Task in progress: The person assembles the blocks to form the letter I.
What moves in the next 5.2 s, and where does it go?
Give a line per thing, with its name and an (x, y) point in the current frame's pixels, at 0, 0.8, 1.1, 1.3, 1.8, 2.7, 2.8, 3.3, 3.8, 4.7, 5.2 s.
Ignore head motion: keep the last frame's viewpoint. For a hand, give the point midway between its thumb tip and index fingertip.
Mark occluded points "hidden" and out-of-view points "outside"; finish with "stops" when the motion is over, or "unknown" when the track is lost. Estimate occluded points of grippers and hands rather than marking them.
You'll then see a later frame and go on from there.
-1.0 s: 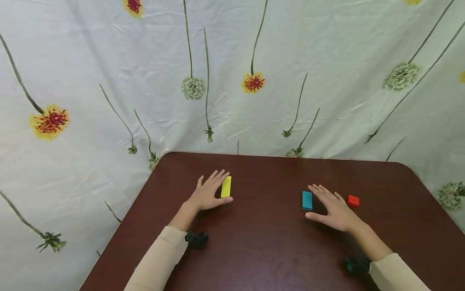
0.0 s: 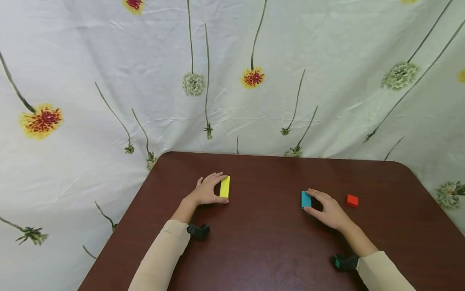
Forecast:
yellow rectangular block: (225, 188) (225, 187) (225, 187) (225, 187) hidden hidden hidden (237, 189) (246, 191) (261, 197) (269, 199)

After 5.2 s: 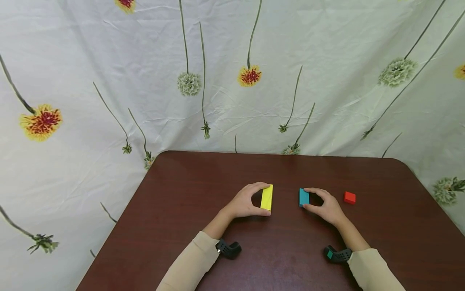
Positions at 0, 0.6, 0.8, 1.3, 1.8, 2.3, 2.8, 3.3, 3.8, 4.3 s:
yellow rectangular block: (267, 198) (273, 200) stops
left hand: (261, 198) (268, 201) (269, 202) (270, 203) (269, 203) (269, 203) (269, 202) (268, 199) unknown

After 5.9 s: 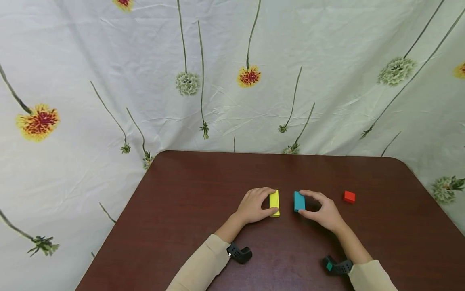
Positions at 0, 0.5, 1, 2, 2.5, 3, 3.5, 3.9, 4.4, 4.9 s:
blue rectangular block: (299, 201) (293, 207) (288, 215) (278, 229) (276, 229) stops
right hand: (289, 201) (282, 206) (277, 214) (267, 229) (266, 229) stops

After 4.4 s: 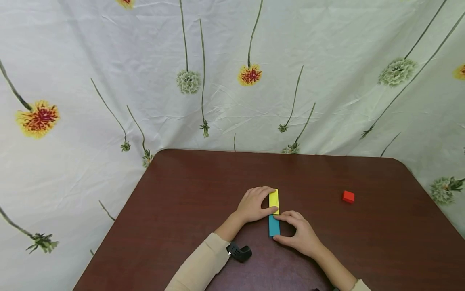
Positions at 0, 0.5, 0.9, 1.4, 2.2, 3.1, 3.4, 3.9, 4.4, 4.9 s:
left hand: (268, 198) (267, 199) (267, 199) (267, 198) (265, 204) (267, 213) unknown

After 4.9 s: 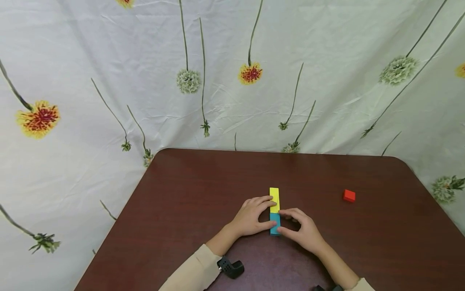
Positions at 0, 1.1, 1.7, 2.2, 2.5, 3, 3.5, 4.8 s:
right hand: (268, 220) (299, 202) (325, 190) (338, 188) (341, 189) (339, 192) (340, 195) (335, 191)

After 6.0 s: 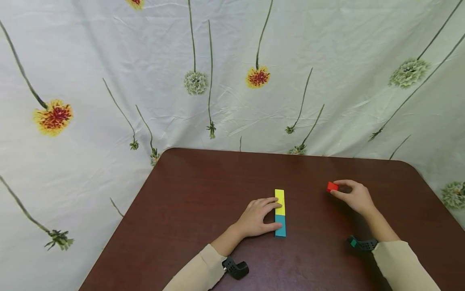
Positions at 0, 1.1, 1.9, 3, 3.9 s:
small red cube: (333, 188) (311, 183) (299, 181) (284, 181) (280, 182)
right hand: (322, 186) (301, 184) (289, 181) (275, 180) (271, 181)

